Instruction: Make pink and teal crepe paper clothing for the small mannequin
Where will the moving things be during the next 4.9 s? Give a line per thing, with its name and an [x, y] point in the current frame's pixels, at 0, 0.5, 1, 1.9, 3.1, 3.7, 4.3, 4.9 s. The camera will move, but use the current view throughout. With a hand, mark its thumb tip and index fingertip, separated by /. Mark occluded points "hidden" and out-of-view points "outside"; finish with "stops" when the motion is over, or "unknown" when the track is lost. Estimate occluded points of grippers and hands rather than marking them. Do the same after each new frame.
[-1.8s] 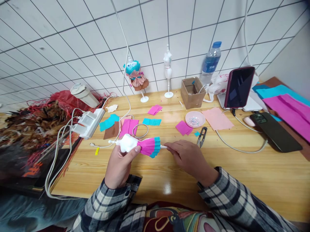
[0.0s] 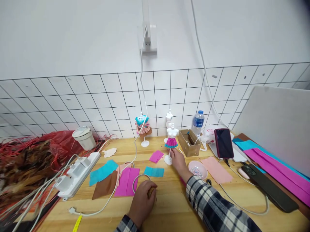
pink crepe paper strip: [183, 182] [183, 182] [183, 182] [180, 220] [169, 186] stops
teal crepe paper strip: [154, 172] [154, 172] [154, 172] [147, 187] [179, 199] [176, 197] [178, 196] [188, 195]
left hand: [153, 189]/[157, 188] [153, 187]/[156, 187] [152, 192]/[155, 189] [145, 185]/[143, 183] [174, 206]/[170, 209] [167, 198]/[166, 193] [169, 196]/[166, 188] [182, 220]/outside
right hand: [171, 151]/[167, 151] [170, 151]/[168, 150] [201, 200]/[194, 194] [189, 202]/[190, 210] [195, 194]/[195, 196] [196, 197]/[199, 203] [196, 196]/[201, 203] [196, 196]/[194, 202]

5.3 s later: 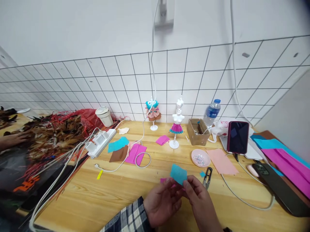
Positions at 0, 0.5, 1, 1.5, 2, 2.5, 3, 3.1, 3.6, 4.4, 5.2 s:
teal crepe paper strip: [178, 174] [174, 176] [173, 203] [178, 200] [182, 187] [176, 173] [173, 163] [172, 162] [167, 152] [175, 161] [178, 174]
black thread snips: [207, 178] [207, 178] [207, 178] [207, 178] [207, 178] [207, 178] [209, 187] [208, 184] [177, 161] [180, 167] [181, 169]
left hand: [170, 177]/[175, 181] [165, 171]/[168, 170] [167, 191]/[164, 174] [169, 188]/[172, 180] [180, 210]/[185, 228] [169, 173]/[171, 172] [173, 161]/[175, 158] [173, 162]/[173, 158] [173, 161]/[163, 145] [179, 172]/[169, 150] [181, 174]/[185, 173]
right hand: [182, 181]/[179, 184] [180, 183]/[177, 187] [191, 200]/[193, 207] [197, 199]/[199, 207] [191, 189]/[190, 196] [200, 186]/[195, 184] [221, 191]/[210, 183] [225, 194]/[212, 183] [176, 166]/[176, 163] [177, 165]/[177, 163] [177, 166]/[177, 171]

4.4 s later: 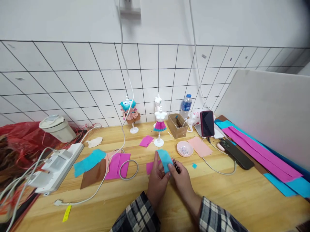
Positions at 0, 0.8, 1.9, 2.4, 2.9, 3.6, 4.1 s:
teal crepe paper strip: [165, 160] [171, 173] [155, 165] [158, 166] stops
black thread snips: [176, 166] [178, 166] [169, 178] stops
left hand: [173, 171]/[157, 152] [174, 172]/[176, 169] [162, 172]/[153, 155] [166, 175]/[155, 155] stops
right hand: [168, 165]/[167, 162] [169, 165]/[169, 170] [171, 175]/[167, 188] [170, 176]/[168, 189] [170, 176]/[169, 188] stops

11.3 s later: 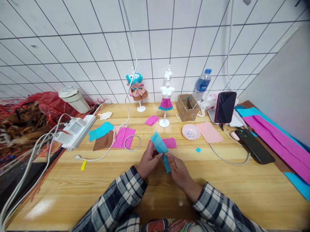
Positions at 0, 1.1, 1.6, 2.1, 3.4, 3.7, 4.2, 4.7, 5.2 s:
left hand: [165, 153]/[162, 139] [163, 152]/[160, 140] [165, 154]/[162, 141] [161, 151]/[159, 137] [163, 152]/[154, 134] stops

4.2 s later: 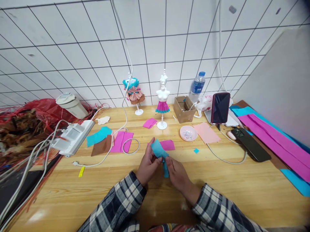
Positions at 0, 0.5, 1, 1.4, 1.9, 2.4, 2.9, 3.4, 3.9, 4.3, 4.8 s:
left hand: [164, 157]/[154, 138] [161, 155]/[153, 138] [161, 155]/[152, 138] [160, 155]/[152, 138] [162, 158]/[153, 138] [162, 157]/[154, 139] [159, 153]/[151, 138] [162, 156]/[154, 139] stops

